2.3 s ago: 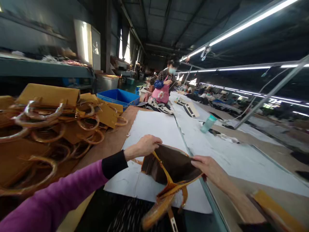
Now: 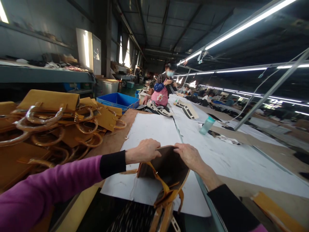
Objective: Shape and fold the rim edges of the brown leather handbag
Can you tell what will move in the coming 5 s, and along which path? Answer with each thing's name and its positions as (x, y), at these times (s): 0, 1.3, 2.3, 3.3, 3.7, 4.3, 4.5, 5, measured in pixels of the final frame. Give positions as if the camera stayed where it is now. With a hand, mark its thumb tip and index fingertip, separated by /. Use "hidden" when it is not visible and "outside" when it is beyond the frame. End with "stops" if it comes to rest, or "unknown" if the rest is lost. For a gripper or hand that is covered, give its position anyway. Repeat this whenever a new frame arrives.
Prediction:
brown leather handbag: (164, 174) (163, 173) (162, 171) (189, 175) (168, 169) (159, 170) (159, 168) (158, 166)
left hand: (161, 155)/(157, 152) (167, 146)/(165, 150) (152, 145)/(152, 149) (168, 164)/(162, 146) (151, 143)/(157, 142) (157, 150)/(165, 148) (158, 152)/(157, 152) (159, 145)/(159, 149)
right hand: (176, 150)/(175, 152) (173, 147)/(172, 150) (165, 146)/(167, 151) (207, 170)/(211, 184) (187, 178)/(185, 179) (179, 165)/(178, 160) (178, 164)/(177, 161) (179, 161)/(178, 152)

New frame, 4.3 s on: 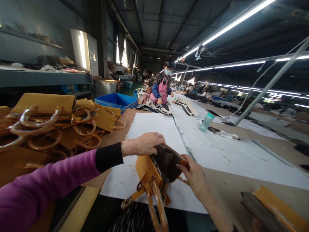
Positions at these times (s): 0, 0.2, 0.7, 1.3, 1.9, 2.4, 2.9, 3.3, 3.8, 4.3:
brown leather handbag: (158, 169) (159, 167) (158, 165) (156, 165) (156, 164) (157, 164) (156, 164) (155, 164) (156, 166) (167, 172)
left hand: (155, 149)/(163, 146) (157, 150)/(156, 151) (158, 144)/(158, 147) (157, 142)/(156, 146) (157, 142)/(156, 145) (157, 141)/(157, 143) (157, 141)/(157, 143) (157, 140)/(157, 142) (157, 141)/(157, 144) (153, 146)/(160, 136)
right hand: (179, 163)/(178, 158) (178, 162)/(177, 159) (178, 159)/(178, 150) (178, 155)/(176, 154) (175, 149)/(174, 149) (175, 150)/(175, 150) (171, 145)/(172, 148) (171, 145)/(169, 147) (167, 144)/(167, 147) (175, 148)/(176, 153)

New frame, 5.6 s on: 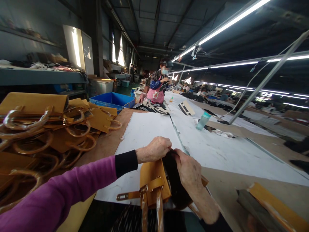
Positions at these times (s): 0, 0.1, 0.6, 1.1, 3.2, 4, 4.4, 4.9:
brown leather handbag: (167, 182) (166, 182) (164, 179) (173, 184) (168, 182) (168, 185) (170, 184) (173, 185)
left hand: (167, 148)/(167, 152) (166, 148)/(167, 152) (165, 146)/(167, 148) (160, 146)/(167, 146) (157, 149)/(161, 149) (165, 157)/(166, 159) (169, 149)/(171, 152) (169, 150)/(169, 152)
right hand: (176, 154)/(175, 155) (175, 153)/(173, 155) (171, 150)/(169, 151) (182, 154)/(182, 159) (184, 156)/(185, 163) (182, 157)/(183, 163) stops

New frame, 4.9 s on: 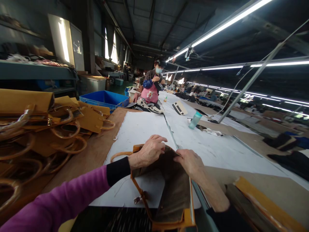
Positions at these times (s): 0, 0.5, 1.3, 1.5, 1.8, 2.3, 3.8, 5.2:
brown leather handbag: (167, 184) (165, 183) (166, 185) (167, 184) (167, 184) (167, 184) (163, 179) (163, 179)
left hand: (163, 150)/(163, 152) (162, 147)/(162, 149) (169, 148)/(172, 150) (170, 148)/(172, 150) (169, 147)/(170, 150) (168, 147)/(174, 142) (152, 149)/(155, 151) (164, 148)/(164, 149)
right hand: (176, 158)/(177, 160) (174, 155)/(175, 154) (174, 151)/(174, 154) (174, 151)/(174, 154) (173, 151)/(173, 155) (174, 150)/(173, 155) (173, 154)/(171, 157) (171, 151)/(172, 157)

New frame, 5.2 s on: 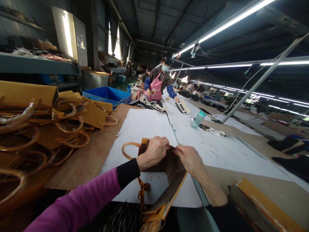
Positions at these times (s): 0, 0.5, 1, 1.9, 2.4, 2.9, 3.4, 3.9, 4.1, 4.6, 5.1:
brown leather handbag: (165, 177) (162, 174) (164, 175) (161, 178) (163, 176) (161, 176) (160, 176) (159, 177) (158, 177) (158, 178) (157, 180)
left hand: (167, 146)/(167, 148) (166, 146)/(168, 147) (162, 147)/(167, 144) (162, 147)/(162, 150) (166, 148)/(166, 151) (154, 149)/(153, 147) (154, 147)/(155, 148) (153, 147)/(155, 149) (153, 147)/(155, 148) (148, 147)/(149, 148) (153, 150)/(153, 151)
right hand: (175, 150)/(176, 156) (174, 148)/(173, 152) (175, 147)/(172, 152) (177, 152)/(177, 157) (173, 149)/(174, 155) (171, 149)/(170, 154) (167, 149)/(169, 154) (161, 147)/(161, 153) (157, 146)/(157, 152) stops

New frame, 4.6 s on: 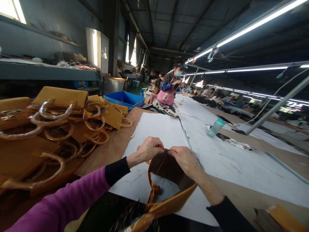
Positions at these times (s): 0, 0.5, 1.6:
brown leather handbag: (171, 182) (170, 184) (175, 188)
left hand: (162, 150)/(163, 151) (167, 154)/(167, 155) (179, 160)/(172, 161)
right hand: (171, 151)/(170, 157) (171, 151)/(171, 158) (195, 170)/(196, 178)

